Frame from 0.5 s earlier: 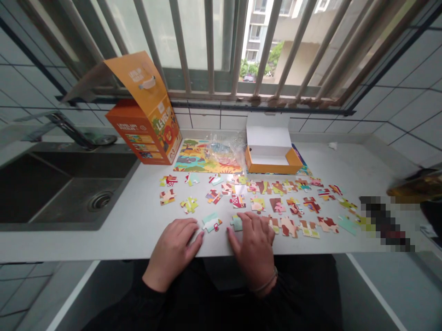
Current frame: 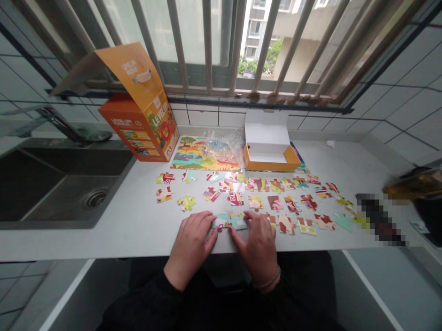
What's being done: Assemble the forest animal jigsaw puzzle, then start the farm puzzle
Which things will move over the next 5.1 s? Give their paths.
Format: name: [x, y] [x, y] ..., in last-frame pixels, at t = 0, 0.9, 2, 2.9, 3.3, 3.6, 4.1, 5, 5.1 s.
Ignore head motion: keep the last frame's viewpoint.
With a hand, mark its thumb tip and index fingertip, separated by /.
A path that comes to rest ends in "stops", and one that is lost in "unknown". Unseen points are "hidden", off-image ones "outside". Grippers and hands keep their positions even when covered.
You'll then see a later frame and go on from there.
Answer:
mint puzzle piece with green edge: [238, 222] [237, 236] [236, 242] [190, 227] [193, 235] [179, 227] stops
green puzzle piece with tractor wheels: [344, 202] [344, 202] [344, 202] [344, 202] [341, 199] [342, 199] [343, 200] [336, 194] [309, 198]
left hand: [216, 229]/[217, 219] [212, 228]/[215, 222] [223, 253]/[230, 248] [189, 239]/[189, 227] [198, 239]/[201, 229] [215, 239]/[220, 227] [213, 239]/[217, 231] stops
right hand: [233, 226]/[244, 215] [252, 244]/[241, 236] [240, 253]/[240, 241] [314, 214]/[315, 208] [343, 203]/[344, 195] [342, 204]/[342, 194] [350, 207]/[353, 199] [340, 201]/[341, 191] [324, 205]/[324, 195]

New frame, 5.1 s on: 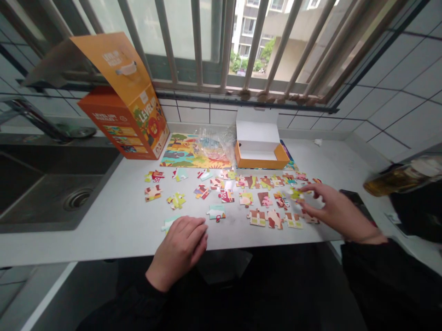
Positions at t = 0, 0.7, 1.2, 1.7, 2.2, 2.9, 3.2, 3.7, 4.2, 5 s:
mint puzzle piece with green edge: [168, 225] [168, 225] [168, 225] [168, 225] [168, 225] [168, 225] [168, 225] [173, 225] [189, 222] [195, 218]
green puzzle piece with tractor wheels: [296, 195] [212, 230] [214, 228] stops
left hand: [202, 238]/[207, 230] [207, 239]/[209, 219] [212, 241]/[212, 218] [212, 244]/[216, 218] [212, 245]/[218, 218] [212, 245]/[218, 218] [212, 245]/[217, 219] [164, 236]/[163, 220] [184, 232]/[186, 220] [188, 225]/[195, 211]
right hand: [310, 202]/[310, 191] [222, 239]/[222, 232] [221, 237]/[221, 232] [224, 235]/[223, 230] stops

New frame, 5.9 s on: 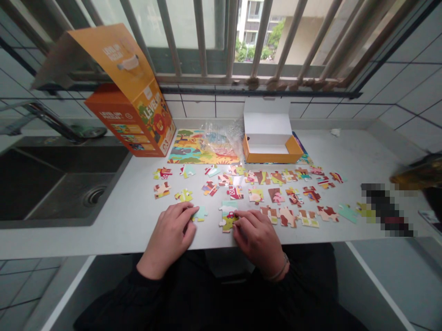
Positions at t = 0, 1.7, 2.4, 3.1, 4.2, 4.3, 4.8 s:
green puzzle piece with red tab: [365, 211] [364, 206] [343, 191] [219, 222] stops
left hand: [191, 221]/[197, 210] [193, 219]/[198, 207] [191, 219]/[197, 209] [218, 234]/[217, 217] [212, 230]/[218, 220] [212, 230]/[218, 219] [213, 233]/[220, 222]
right hand: [237, 227]/[235, 229] [362, 209]/[363, 195] [345, 188]/[352, 191] [225, 229]/[227, 229] [231, 224]/[227, 222] [231, 224]/[227, 221] [228, 230]/[222, 225]

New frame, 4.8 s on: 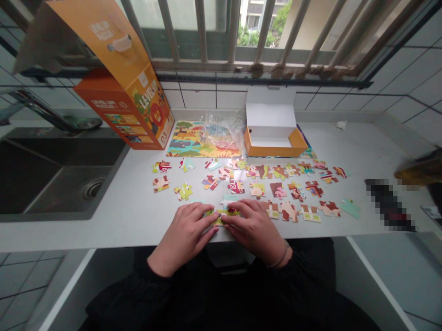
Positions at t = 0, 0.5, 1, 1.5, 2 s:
left hand: [213, 228]/[220, 217] [192, 221]/[196, 207] [194, 213]/[196, 201] [195, 212]/[195, 201] [191, 210]/[192, 200]
right hand: [227, 225]/[221, 219] [229, 228]/[223, 222] [234, 225]/[228, 219] [355, 208]/[355, 197] unknown

